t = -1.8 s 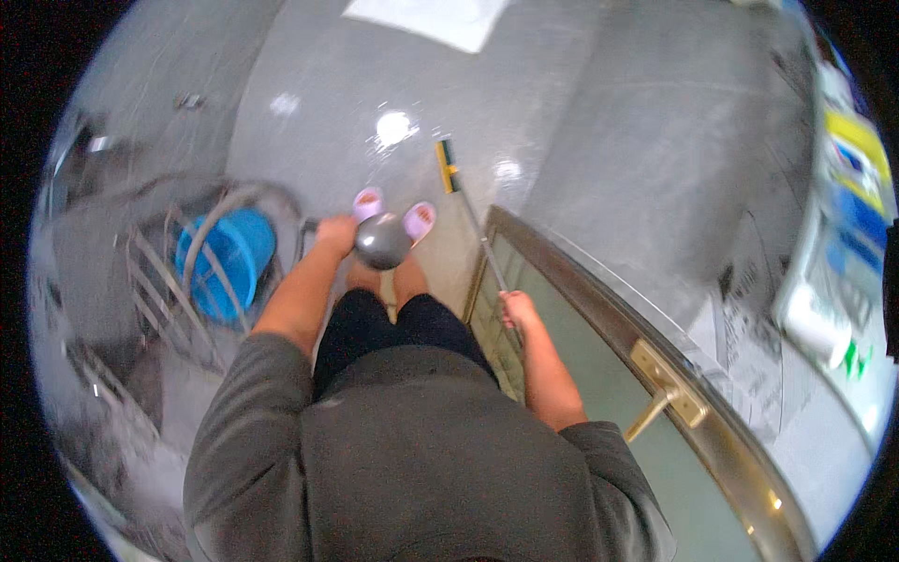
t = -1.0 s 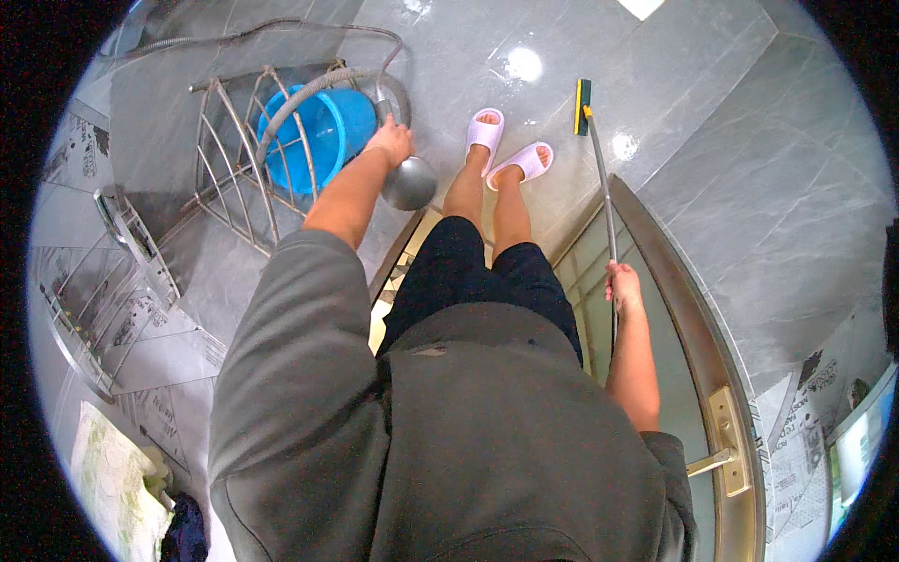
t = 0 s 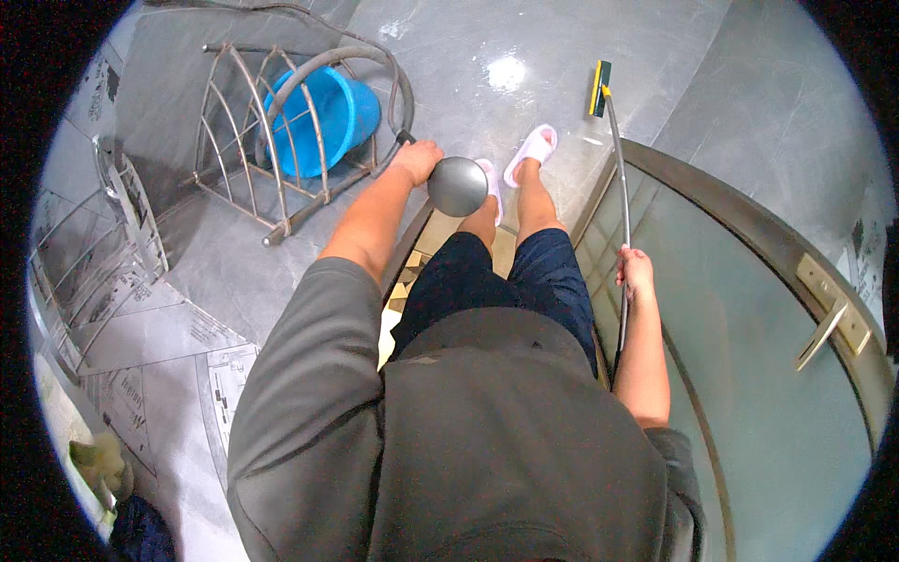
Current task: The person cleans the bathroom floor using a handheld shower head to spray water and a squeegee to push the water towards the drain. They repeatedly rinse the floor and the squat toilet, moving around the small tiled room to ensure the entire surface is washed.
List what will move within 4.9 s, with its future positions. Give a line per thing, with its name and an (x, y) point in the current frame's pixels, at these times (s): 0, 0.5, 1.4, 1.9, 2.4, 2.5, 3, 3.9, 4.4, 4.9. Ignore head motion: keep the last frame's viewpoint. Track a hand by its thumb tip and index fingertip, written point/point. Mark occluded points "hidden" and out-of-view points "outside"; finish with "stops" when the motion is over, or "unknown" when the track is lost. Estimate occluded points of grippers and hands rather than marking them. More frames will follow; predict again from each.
dark round handheld shower head: (454, 184) (517, 197) (530, 181) (540, 160) (467, 142) (460, 135) (432, 86) (434, 69) (390, 88) (406, 43)
long-handled yellow and green squeegee brush: (625, 204) (640, 218) (608, 256) (594, 254) (590, 255) (590, 256) (633, 74) (589, 18) (604, 180) (615, 178)
left hand: (429, 163)/(433, 159) (490, 184)/(496, 181) (499, 168)/(505, 159) (512, 164)/(517, 150) (441, 156)/(443, 143) (436, 152)/(436, 140) (441, 105)/(427, 97) (429, 97)/(414, 93) (399, 118)/(381, 111) (423, 69)/(405, 65)
right hand: (624, 245)/(623, 256) (631, 266)/(628, 275) (607, 300)/(596, 305) (596, 291)/(582, 295) (580, 363)/(578, 362) (580, 361)/(582, 357) (650, 141)/(649, 146) (623, 79)/(624, 103) (627, 294)/(625, 304) (628, 281)/(627, 291)

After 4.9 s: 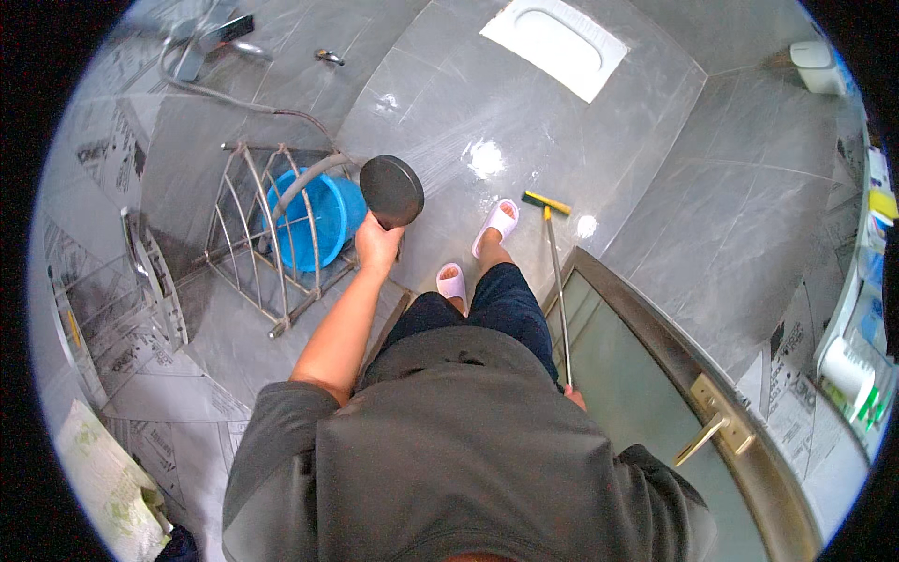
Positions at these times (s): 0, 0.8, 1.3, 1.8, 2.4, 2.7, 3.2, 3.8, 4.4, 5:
dark round handheld shower head: (391, 194) (368, 135) (345, 114) (321, 128) (316, 128) (321, 146) (359, 180) (346, 207) (318, 204) (434, 198)
long-handled yellow and green squeegee brush: (560, 295) (566, 218) (524, 90) (531, 249) (502, 168) (512, 216) (528, 286) (502, 190) (466, 170) (545, 303)
left hand: (403, 221)/(389, 213) (379, 161)/(364, 156) (352, 147)/(339, 142) (333, 154)/(318, 160) (329, 153)/(316, 153) (335, 170)/(319, 169) (362, 216)/(343, 204) (356, 242)/(335, 232) (337, 238)/(317, 232) (409, 229)/(396, 215)
right hand: (564, 383)/(565, 389) (579, 314)/(586, 290) (541, 140)/(547, 144) (569, 336)/(579, 346) (538, 217)/(527, 241) (547, 289)/(555, 297) (561, 375)/(569, 380) (536, 255)/(542, 261) (497, 228)/(505, 239) (547, 385)/(552, 393)

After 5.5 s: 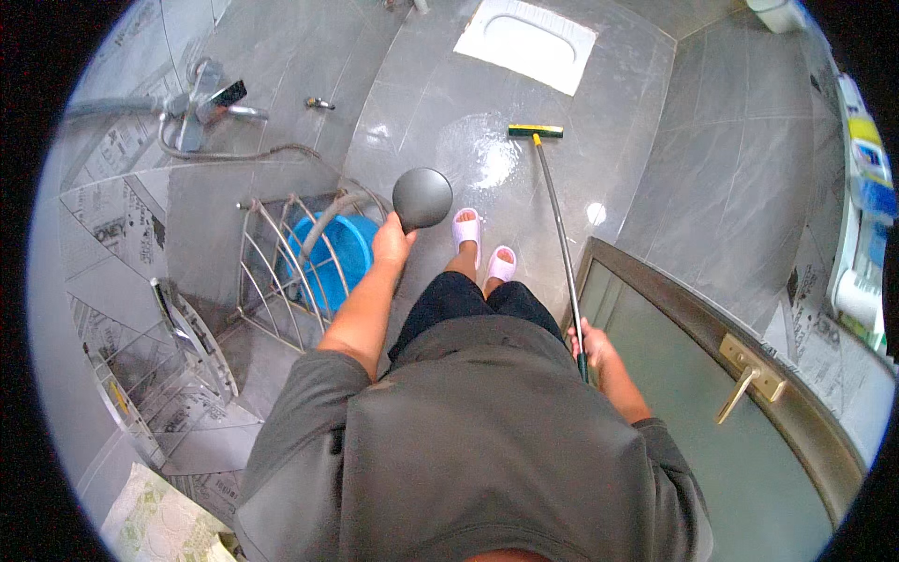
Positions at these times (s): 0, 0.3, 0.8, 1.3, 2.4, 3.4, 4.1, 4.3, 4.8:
dark round handheld shower head: (420, 200) (417, 187) (410, 160) (400, 167) (421, 114) (574, 58) (624, 66) (618, 66) (622, 10)
long-handled yellow and green squeegee brush: (563, 246) (550, 267) (574, 132) (546, 211) (556, 100) (599, 195) (571, 243) (574, 258) (627, 234)
left hand: (414, 230)/(399, 218) (407, 219)/(392, 207) (407, 193)/(393, 180) (403, 197)/(388, 185) (430, 145)/(411, 134) (547, 65)/(546, 49) (603, 78)/(613, 70) (600, 81)/(608, 71) (614, 35)/(614, 19)
right hand: (587, 315)/(576, 331) (566, 356)/(566, 364) (587, 190)/(592, 207) (568, 286)/(573, 297) (572, 156)/(576, 173) (594, 285)/(592, 304) (534, 313)/(521, 334) (538, 325)/(526, 344) (602, 291)/(595, 305)

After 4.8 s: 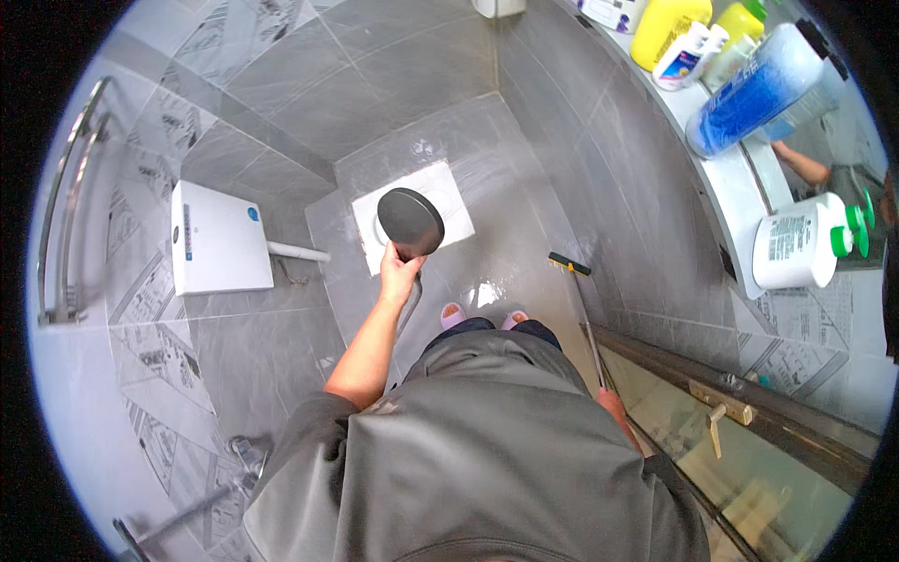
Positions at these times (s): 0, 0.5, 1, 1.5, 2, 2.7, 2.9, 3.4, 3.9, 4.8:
dark round handheld shower head: (409, 223) (357, 214) (308, 221) (263, 254) (254, 301) (251, 312) (252, 315) (257, 323) (264, 325) (280, 338)
long-handled yellow and green squeegee brush: (587, 326) (579, 266) (573, 276) (563, 259) (561, 254) (563, 257) stops
left hand: (424, 254)/(412, 239) (392, 235)/(373, 228) (343, 231)/(328, 232) (297, 251)/(284, 257) (283, 296)/(273, 303) (276, 306)/(266, 315) (279, 309)/(268, 318) (283, 319)/(273, 327) (289, 323)/(279, 329) (305, 341)/(294, 348)
right hand: (599, 388)/(604, 397) (596, 325)/(600, 329) (599, 335)/(601, 338) (600, 334)/(603, 336) (600, 329)/(604, 330) (598, 324)/(604, 326) stops

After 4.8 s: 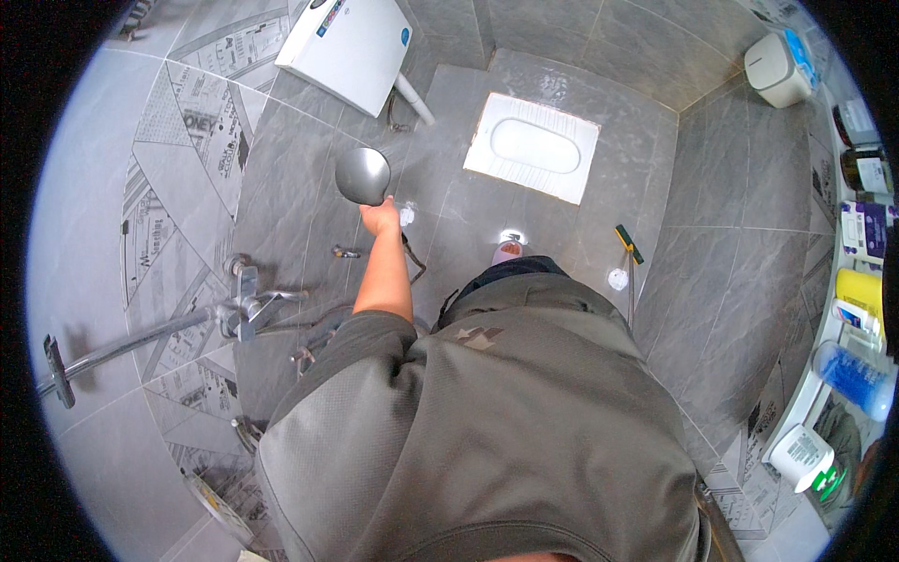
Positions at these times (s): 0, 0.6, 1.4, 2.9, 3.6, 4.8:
dark round handheld shower head: (364, 177) (367, 201) (371, 203) (392, 173) (405, 157) (441, 135)
long-handled yellow and green squeegee brush: (632, 291) (634, 291) (633, 290) (629, 294) (627, 294) (623, 155)
left hand: (389, 197)/(371, 197) (394, 219)/(375, 218) (400, 213)/(392, 216) (421, 191)/(406, 188) (430, 181)/(416, 175) (462, 159)/(449, 152)
right hand: (619, 355)/(622, 359) (619, 356)/(624, 359) (617, 356)/(622, 358) (617, 355)/(621, 359) (617, 357)/(620, 361) (638, 200)/(639, 194)

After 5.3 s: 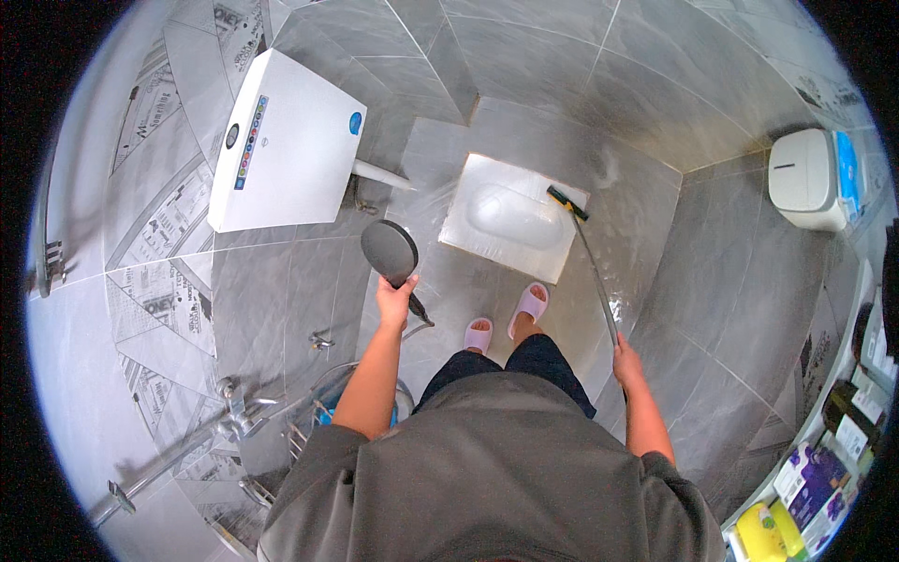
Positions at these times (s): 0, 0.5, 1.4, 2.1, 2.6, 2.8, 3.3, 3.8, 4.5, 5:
dark round handheld shower head: (391, 253) (388, 246) (353, 192) (359, 216) (364, 212) (353, 204) (377, 189) (355, 184) (374, 191) (411, 185)
long-handled yellow and green squeegee brush: (604, 298) (524, 157) (530, 181) (508, 163) (499, 148) (512, 155) (509, 154) (553, 168) (557, 180) (573, 198)
left hand: (415, 277)/(401, 270) (412, 267)/(398, 257) (373, 216)/(358, 206) (379, 242)/(366, 230) (379, 236)/(366, 225) (373, 229)/(360, 218) (393, 220)/(380, 205) (379, 206)/(366, 198) (398, 218)/(386, 208) (429, 217)/(417, 205)
right hand: (618, 349)/(621, 332) (549, 199)/(548, 186) (559, 252)/(565, 232) (536, 217)/(539, 203) (522, 189)/(523, 181) (536, 203)/(538, 193) (524, 190)/(528, 181) (583, 250)/(585, 240) (572, 200)/(572, 191) (580, 220)/(585, 218)

